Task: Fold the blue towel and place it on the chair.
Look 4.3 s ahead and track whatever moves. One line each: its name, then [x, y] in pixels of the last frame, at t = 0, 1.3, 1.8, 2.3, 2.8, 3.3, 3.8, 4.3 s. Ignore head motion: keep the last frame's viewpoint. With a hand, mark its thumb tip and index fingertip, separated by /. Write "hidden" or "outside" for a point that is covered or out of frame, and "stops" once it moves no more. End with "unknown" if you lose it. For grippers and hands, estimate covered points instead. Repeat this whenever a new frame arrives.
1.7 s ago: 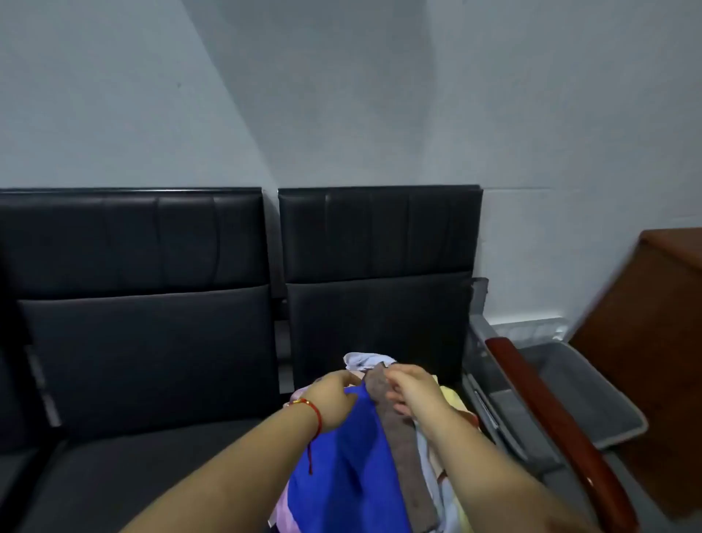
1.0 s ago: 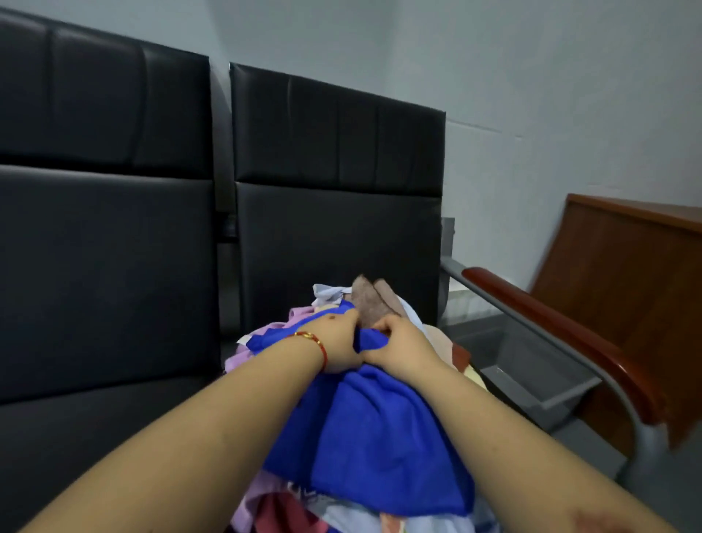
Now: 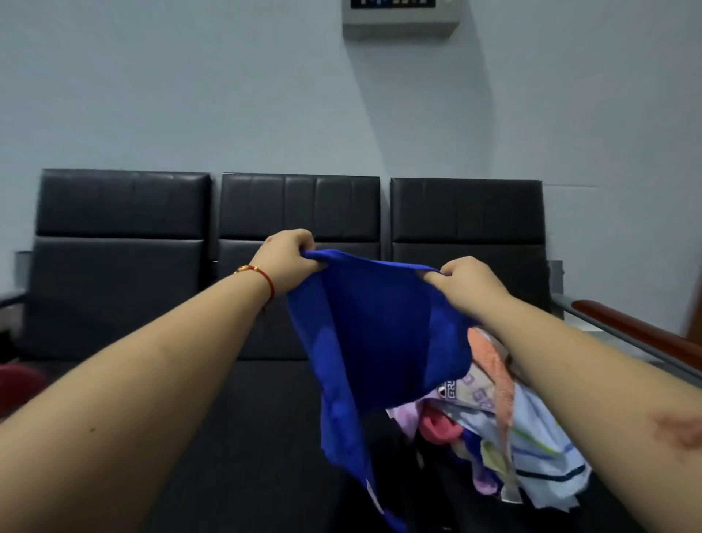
royal blue towel: [373, 341] [295, 515] [295, 482] [287, 466] [285, 468] [285, 473] [301, 480] [252, 498]
left hand: [322, 259]/[306, 260] [195, 413]/[196, 415] [201, 374]/[204, 379] [182, 399]/[185, 402] [147, 502]/[157, 490] [150, 531]/[146, 523] outside outside
right hand: [420, 274]/[443, 295] [366, 395]/[372, 398] [367, 365]/[365, 364] [369, 383]/[371, 389] [384, 464]/[375, 455] [374, 484]/[390, 471] [383, 458]/[382, 448] [251, 442]/[254, 446]

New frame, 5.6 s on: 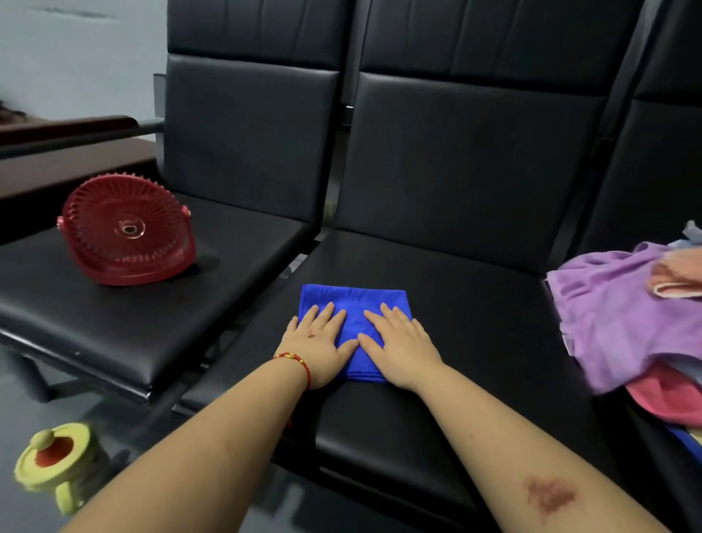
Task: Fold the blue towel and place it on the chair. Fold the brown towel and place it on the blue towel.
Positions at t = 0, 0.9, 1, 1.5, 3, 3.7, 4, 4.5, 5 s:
royal blue towel: [355, 325] [344, 289] stops
brown towel: outside outside outside outside [435, 463] [460, 456] [453, 467] [463, 413] [469, 437]
left hand: [356, 335]/[342, 304] [506, 309]/[484, 283] [599, 321]/[573, 291] outside [521, 481]/[481, 491] [363, 398]/[343, 421] [365, 390]/[376, 414] [362, 346]/[391, 350] [372, 439]/[383, 424]
right hand: [360, 333]/[366, 308] [520, 339]/[531, 286] [605, 337]/[618, 284] outside outside/[579, 527] [658, 507]/outside [662, 501]/[629, 524] [673, 401]/[662, 421] [631, 489]/[618, 451]

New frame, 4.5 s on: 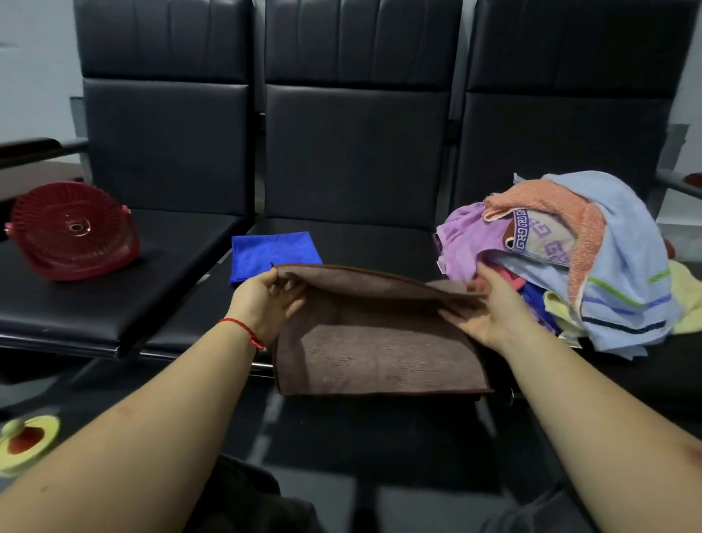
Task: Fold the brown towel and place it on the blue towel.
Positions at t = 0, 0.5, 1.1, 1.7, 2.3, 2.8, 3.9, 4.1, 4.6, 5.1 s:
brown towel: [378, 332] [387, 350] [379, 317] [377, 314] [377, 307] [376, 307] [376, 316] [382, 321] [371, 325] [354, 334]
left hand: [279, 270]/[298, 266] [297, 335]/[302, 321] [299, 307]/[296, 276] [304, 331]/[295, 335] [289, 294]/[291, 301] [294, 314]/[285, 322] [285, 341]/[288, 336] [304, 322]/[306, 326] [309, 322]/[318, 328] [323, 310]/[320, 324]
right hand: [467, 266]/[462, 278] [458, 327]/[457, 313] [452, 317]/[453, 289] [458, 323]/[461, 324] [461, 300]/[463, 301] [456, 329]/[462, 332] [464, 324]/[469, 324] [453, 325]/[457, 327] [392, 271]/[392, 267] [345, 287]/[340, 283]

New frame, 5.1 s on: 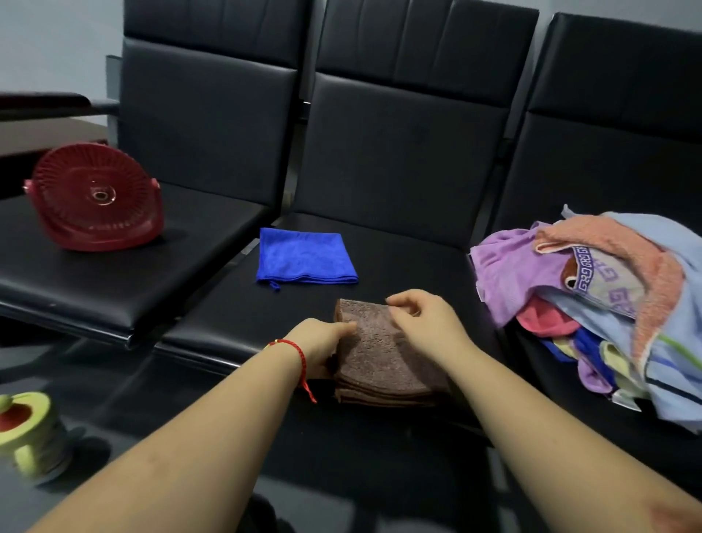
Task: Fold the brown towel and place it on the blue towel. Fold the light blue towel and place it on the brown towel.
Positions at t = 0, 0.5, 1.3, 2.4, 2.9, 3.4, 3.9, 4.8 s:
brown towel: [382, 354] [382, 350] [322, 264] [307, 245] stops
light blue striped towel: [675, 319] [675, 319] [675, 319] [675, 319] [641, 328] [626, 302] [511, 365] [452, 403]
orange towel with white trim: [631, 249] [631, 249] [631, 249] [631, 249] [631, 249] [696, 267] [673, 286] [673, 286]
left hand: [360, 327]/[352, 340] [352, 346]/[340, 328] [293, 275]/[298, 235] [584, 274]/[577, 238] [683, 280]/[688, 279] outside [686, 295]/[636, 313] [412, 288]/[413, 291]
right hand: [389, 306]/[383, 300] [416, 355]/[439, 364] [357, 268]/[348, 241] [635, 250]/[626, 262] outside outside [620, 215]/[578, 234] [581, 314]/[568, 316]

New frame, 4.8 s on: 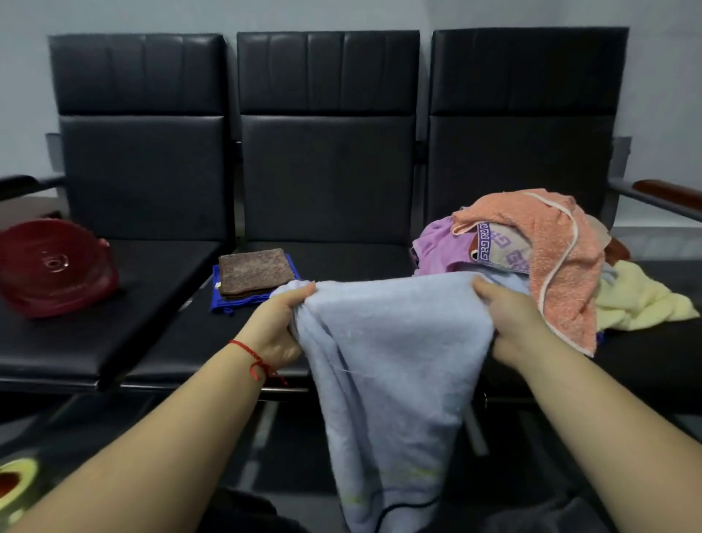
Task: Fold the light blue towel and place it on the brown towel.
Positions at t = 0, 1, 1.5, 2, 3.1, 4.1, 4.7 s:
light blue striped towel: [395, 379] [370, 420] [362, 433] [341, 440] [334, 342] [334, 326] [327, 332]
left hand: [323, 286]/[321, 289] [242, 341]/[256, 322] [227, 354]/[226, 357] [221, 357]/[239, 357] [302, 288]/[287, 271] [271, 326]/[239, 307] [230, 395]/[212, 408]
right hand: [464, 279]/[451, 282] [503, 327]/[487, 311] [481, 362]/[511, 373] [470, 363]/[467, 382] [357, 287]/[366, 271] [404, 338]/[408, 319] [443, 377]/[447, 365]

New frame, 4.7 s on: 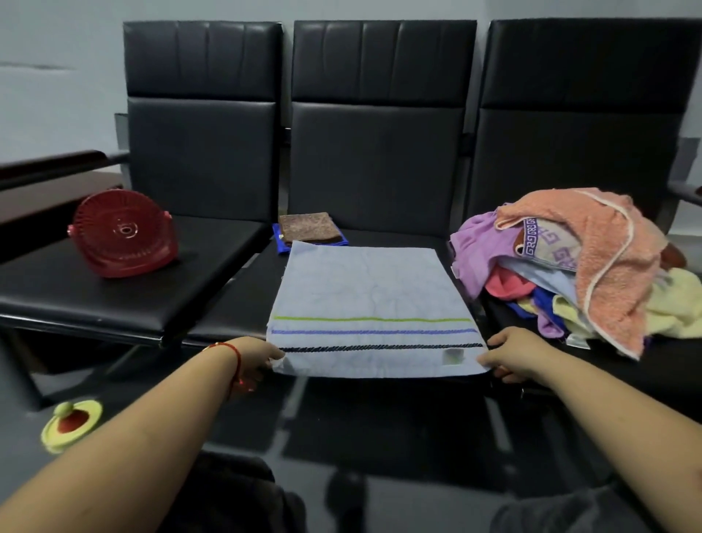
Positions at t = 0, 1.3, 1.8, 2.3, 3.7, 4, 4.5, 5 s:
light blue striped towel: [371, 311] [367, 289] [367, 289] [366, 289] [390, 266] [396, 363] [395, 356] [380, 374]
left hand: [278, 361]/[264, 369] [266, 302]/[269, 310] [275, 309]/[272, 316] [280, 321]/[271, 324] [214, 159]/[229, 171] [234, 214]/[233, 221] [222, 234]/[229, 235] [250, 274]/[264, 265]
right hand: [480, 364]/[484, 354] [466, 317]/[466, 322] [460, 312]/[469, 323] [463, 327]/[470, 330] [575, 155]/[568, 157] [550, 192]/[542, 195] [577, 214]/[571, 213] [506, 256]/[506, 255]

